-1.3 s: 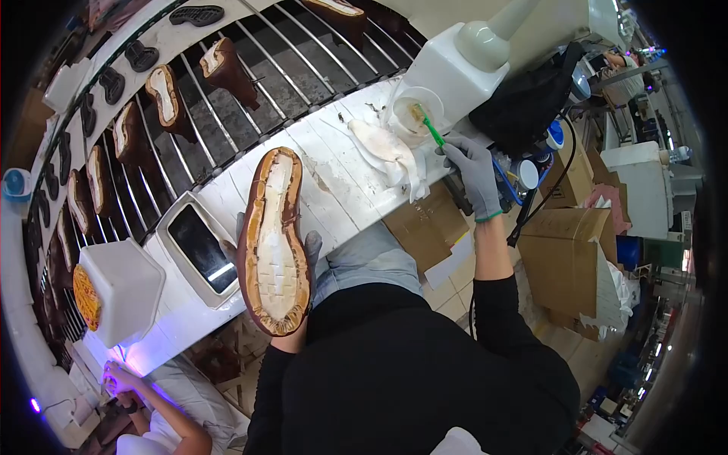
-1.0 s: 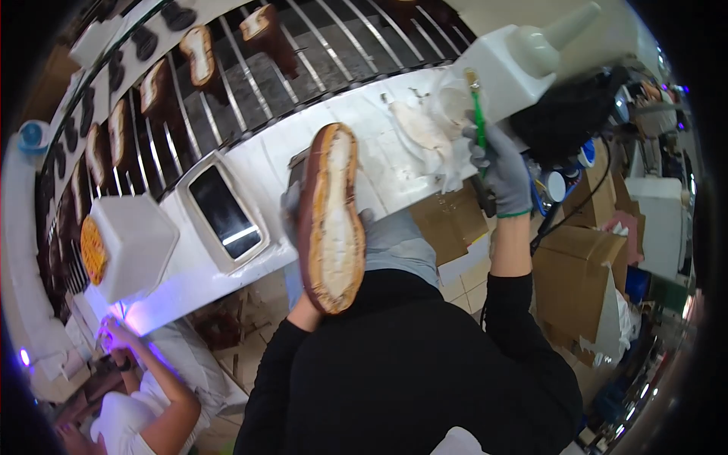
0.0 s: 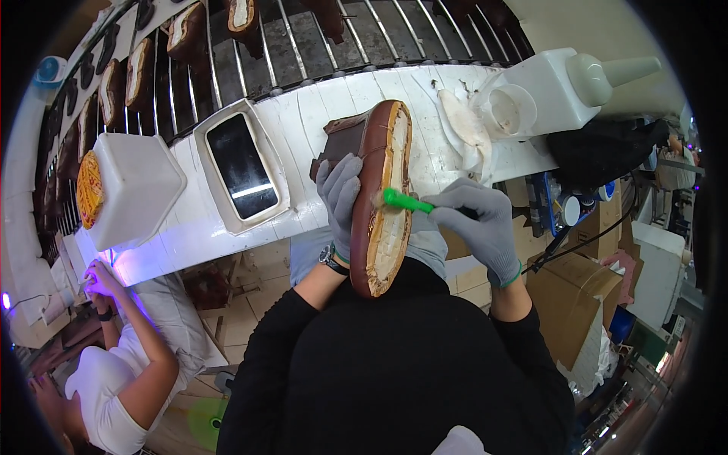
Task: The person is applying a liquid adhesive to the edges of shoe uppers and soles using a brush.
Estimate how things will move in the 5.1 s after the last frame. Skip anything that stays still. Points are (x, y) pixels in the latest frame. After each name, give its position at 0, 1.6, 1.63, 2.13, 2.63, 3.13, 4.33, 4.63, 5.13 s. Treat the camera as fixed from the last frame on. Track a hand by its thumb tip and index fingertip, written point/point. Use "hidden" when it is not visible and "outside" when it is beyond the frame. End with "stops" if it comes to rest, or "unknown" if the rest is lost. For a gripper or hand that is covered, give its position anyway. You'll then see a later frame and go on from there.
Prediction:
brown leather ankle boot: (378, 196) (378, 193) (377, 193) (372, 185) (382, 192) (384, 151) (350, 89) (341, 117) (320, 176)
green glue brush: (419, 206) (420, 216) (418, 221) (429, 165) (433, 163) (428, 154) (529, 95) (514, 127) (515, 143)
left hand: (397, 198)/(361, 178) (389, 182)/(363, 162) (390, 183)/(363, 160) (398, 186)/(365, 140) (390, 186)/(379, 130) (385, 203)/(401, 118) (350, 129)/(356, 82) (312, 87)/(328, 79) (310, 149)/(332, 135)
right hand: (433, 215)/(428, 201) (437, 222)/(434, 211) (437, 229)/(433, 215) (443, 198)/(440, 193) (451, 188)/(449, 181) (450, 173)/(455, 149) (535, 119)/(534, 108) (519, 143)/(526, 142) (519, 147)/(508, 148)

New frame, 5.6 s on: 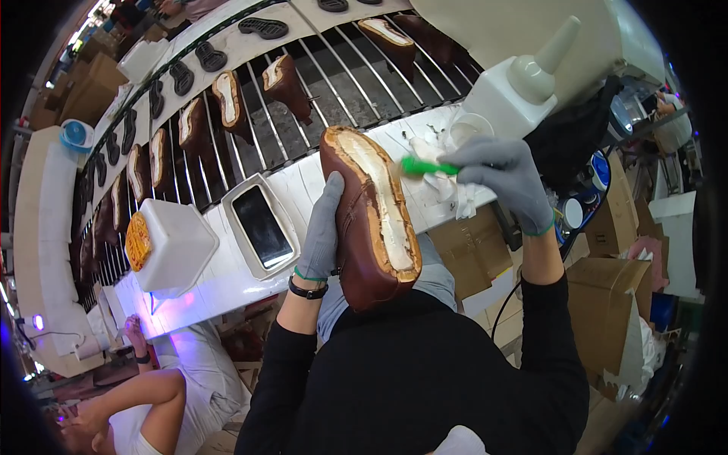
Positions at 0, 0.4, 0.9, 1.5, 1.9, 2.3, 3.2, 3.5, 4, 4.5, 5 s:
brown leather ankle boot: (371, 221) (373, 216) (378, 215) (374, 221) (367, 222) (354, 214) (337, 203) (342, 203) (345, 209) (366, 229) (388, 257)
green glue brush: (437, 168) (418, 195) (398, 142) (390, 138) (404, 180) (420, 250) (425, 210) (380, 168) (413, 205) (417, 221) (412, 224)
left hand: (330, 176)/(363, 173) (332, 176)/(356, 168) (363, 198)/(363, 168) (355, 201)/(364, 173) (336, 189)/(354, 171) (312, 181)/(337, 166) (280, 172)/(307, 159) (291, 173)/(313, 161) (292, 169)/(316, 161) (329, 170)/(359, 178) (394, 214)/(406, 196)
right hand: (462, 174)/(448, 158) (443, 204)/(429, 184) (422, 151)/(409, 133) (420, 139)/(403, 127) (435, 175)/(418, 159) (447, 232)/(431, 221) (444, 209)/(435, 204) (413, 175)/(404, 170) (439, 204)/(424, 192) (445, 214)/(427, 201) (436, 217)/(414, 204)

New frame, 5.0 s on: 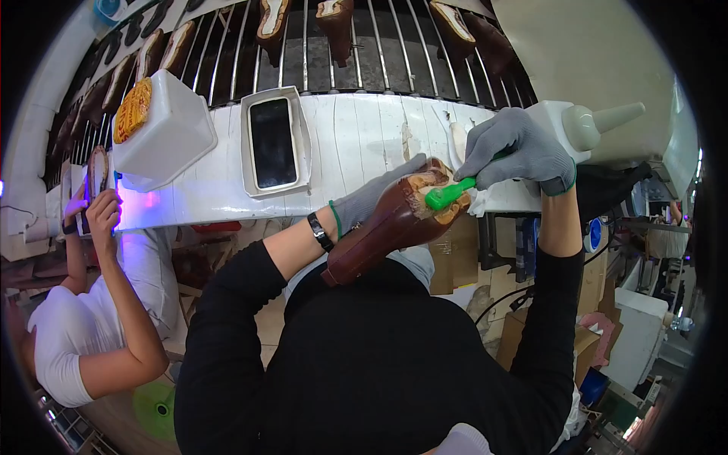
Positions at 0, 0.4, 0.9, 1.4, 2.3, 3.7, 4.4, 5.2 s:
brown leather ankle boot: (396, 220) (400, 223) (397, 216) (396, 219) (375, 88) (379, 132) (374, 95) (404, 57)
green glue brush: (454, 191) (447, 177) (440, 161) (471, 188) (494, 27) (448, 170) (505, 160) (523, 174)
left hand: (422, 180)/(435, 170) (437, 209)/(448, 182) (433, 208)/(443, 180) (427, 203)/(437, 175) (385, 105)/(331, 95) (354, 69)/(377, 83) (346, 46)/(374, 62) (364, 77)/(354, 70)
right hand: (480, 194)/(464, 174) (472, 175)/(454, 160) (471, 173)/(457, 154) (490, 173)/(476, 162) (507, 55)/(500, 34) (474, 169)/(465, 156) (511, 172)/(515, 174) (408, 74)/(409, 71)

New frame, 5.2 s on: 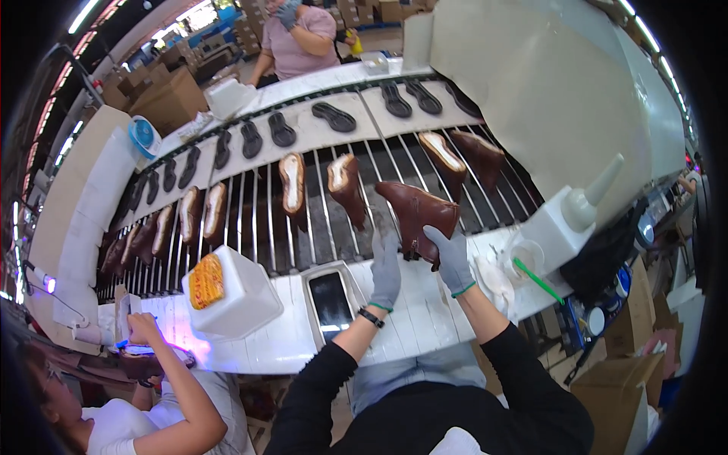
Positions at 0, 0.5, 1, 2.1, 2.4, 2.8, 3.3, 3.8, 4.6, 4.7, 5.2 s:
brown leather ankle boot: (421, 216) (388, 167) stops
left hand: (392, 241)/(382, 231) (386, 240)/(375, 233) (452, 263)/(442, 229) (455, 290)/(458, 265) (455, 290)/(459, 265) (456, 290)/(460, 265) (457, 283)/(460, 265) (458, 284)/(461, 265) (458, 285)/(460, 264) (459, 285)/(461, 263) (464, 302)/(467, 258)
right hand: (427, 229)/(427, 222) (389, 203)/(411, 182) (435, 243)/(415, 227) (441, 259)/(419, 264) (441, 259)/(419, 264) (441, 263)/(420, 263) (439, 261)/(424, 268) (440, 260)/(424, 267) (441, 261)/(420, 264) (441, 261)/(420, 265) (439, 263)/(425, 271)

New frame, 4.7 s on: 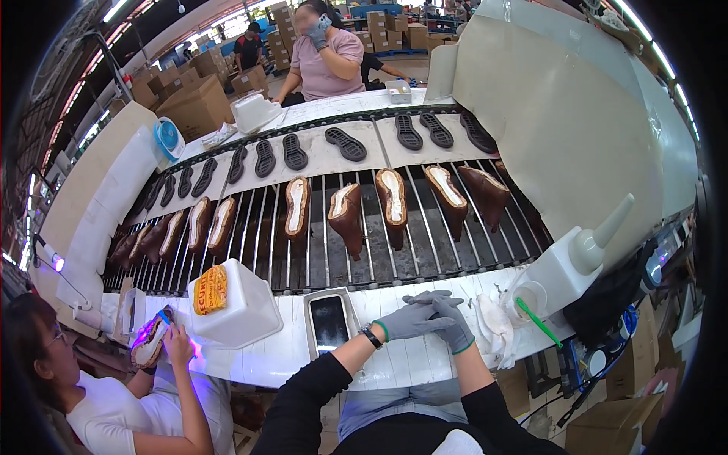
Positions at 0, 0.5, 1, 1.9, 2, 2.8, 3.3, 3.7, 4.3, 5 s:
left hand: (451, 324)/(457, 302) (454, 342)/(462, 298) (455, 340)/(462, 298) (453, 330)/(461, 300) stops

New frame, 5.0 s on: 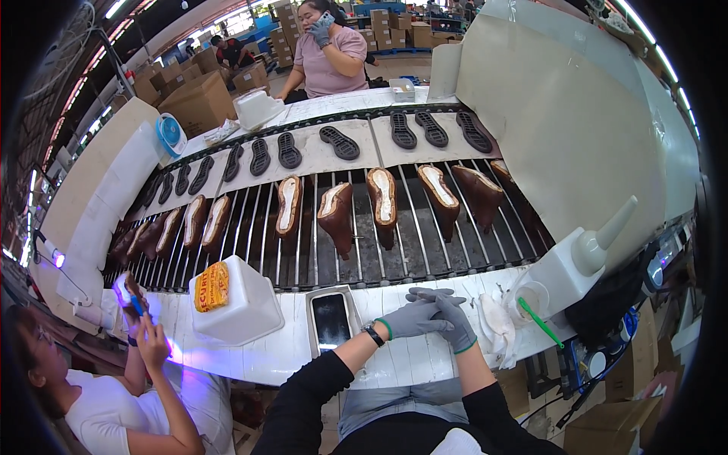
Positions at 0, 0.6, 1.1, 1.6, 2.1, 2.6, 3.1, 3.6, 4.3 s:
left hand: (451, 328)/(460, 301) (444, 325)/(460, 301) (445, 324)/(459, 302) (453, 335)/(462, 301) (453, 329)/(464, 298) (449, 324)/(462, 300) (443, 319)/(459, 301) (443, 316)/(460, 300) (437, 318)/(459, 302)

